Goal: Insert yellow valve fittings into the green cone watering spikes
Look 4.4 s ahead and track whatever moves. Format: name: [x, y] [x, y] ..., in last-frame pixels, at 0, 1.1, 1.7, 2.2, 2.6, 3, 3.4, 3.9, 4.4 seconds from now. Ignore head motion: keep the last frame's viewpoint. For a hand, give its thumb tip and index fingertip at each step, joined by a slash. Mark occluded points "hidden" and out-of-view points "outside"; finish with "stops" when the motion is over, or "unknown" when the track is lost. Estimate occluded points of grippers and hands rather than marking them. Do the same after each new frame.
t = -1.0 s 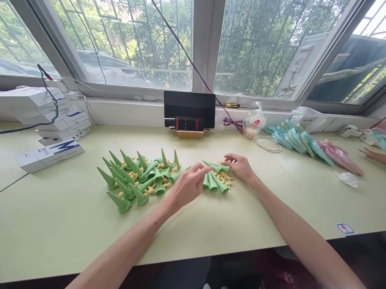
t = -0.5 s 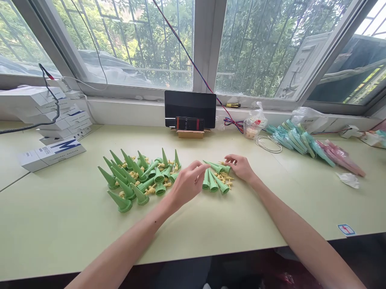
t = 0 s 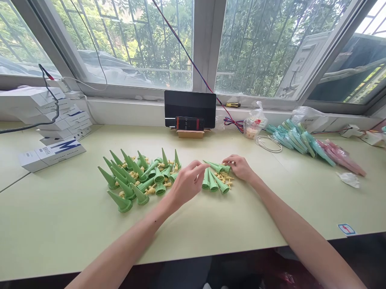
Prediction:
left hand: [204, 171]/[211, 169] [204, 171]/[210, 168] [212, 178]/[213, 173] [210, 176]/[213, 176] [208, 173]/[211, 176] [207, 171]/[209, 177] [207, 171]/[209, 176] [208, 172]/[208, 180] [209, 173]/[208, 179]
right hand: [227, 163]/[222, 164] [224, 158]/[219, 159] [219, 165]/[214, 165] [214, 170]/[211, 173] [214, 170]/[210, 170] [215, 167]/[212, 170] [215, 166]/[214, 177] [215, 166]/[212, 174] [215, 166]/[211, 173]

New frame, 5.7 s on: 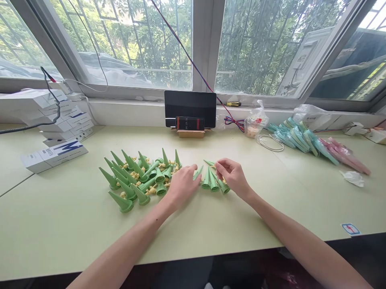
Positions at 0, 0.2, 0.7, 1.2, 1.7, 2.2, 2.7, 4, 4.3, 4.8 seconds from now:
green cone watering spike: [197, 173] [198, 174] [198, 167] [202, 164] stops
left hand: [200, 174]/[197, 174] [199, 174]/[198, 171] [199, 167]/[198, 165] [205, 162]/[206, 169] [204, 162]/[201, 169] [205, 162]/[200, 170] [206, 163]/[199, 170] [212, 170]/[209, 174] stops

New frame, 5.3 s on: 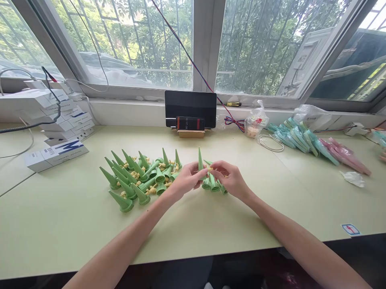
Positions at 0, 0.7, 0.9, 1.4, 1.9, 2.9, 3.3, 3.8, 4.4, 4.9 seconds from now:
right hand: [211, 171]/[210, 171] [211, 171]/[210, 172] [212, 171]/[211, 171] [211, 170]/[212, 175] [210, 172]/[209, 172] [211, 172]/[211, 174] [212, 170]/[214, 180] [211, 173]/[211, 174] [213, 170]/[216, 181] [211, 172]/[212, 177]

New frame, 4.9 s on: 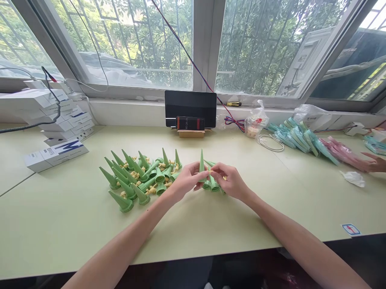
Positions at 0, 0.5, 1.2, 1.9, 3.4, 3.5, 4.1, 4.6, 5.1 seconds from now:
right hand: [211, 172]/[212, 177] [213, 170]/[217, 182] [213, 172]/[215, 182] [212, 172]/[214, 183] [210, 175]/[210, 182] [210, 176]/[212, 183] [211, 176]/[214, 185] stops

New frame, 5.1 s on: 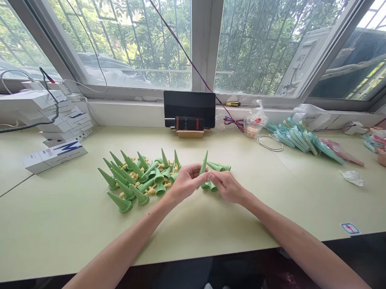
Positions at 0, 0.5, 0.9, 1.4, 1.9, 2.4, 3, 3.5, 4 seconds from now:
green cone watering spike: [204, 165] [204, 165] [204, 165] [201, 161] [197, 165] [193, 165] [186, 162] hidden hidden
yellow valve fitting: [210, 177] [210, 177] [210, 177] [210, 169] hidden hidden [193, 166] [190, 164] [188, 164]
left hand: [211, 174]/[210, 178] [212, 174]/[210, 178] [211, 174]/[209, 178] [209, 168]/[207, 171] [202, 166]/[201, 168] [197, 168]/[194, 171] [189, 167]/[188, 164] [184, 165]/[188, 154] [181, 166]/[188, 153]
right hand: [210, 175]/[212, 187] [210, 175]/[212, 186] [210, 175]/[211, 187] [219, 165]/[215, 172] [230, 153]/[227, 157] [224, 157]/[221, 164] [228, 153]/[222, 162] [223, 156]/[218, 161] [222, 158]/[216, 163]

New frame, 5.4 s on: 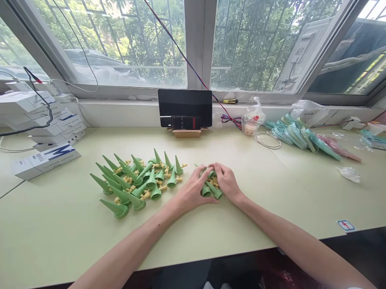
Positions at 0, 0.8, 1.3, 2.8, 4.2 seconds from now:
green cone watering spike: [212, 173] [206, 172] [206, 172] [206, 172] [196, 163]
left hand: [218, 201]/[215, 167] [220, 198]/[209, 207] [221, 202]/[208, 212] [198, 171]/[202, 168] [204, 167]/[200, 176]
right hand: [216, 163]/[208, 168] [221, 159]/[220, 161] [186, 139]/[185, 126] [212, 167]/[212, 169] [203, 179]/[205, 174]

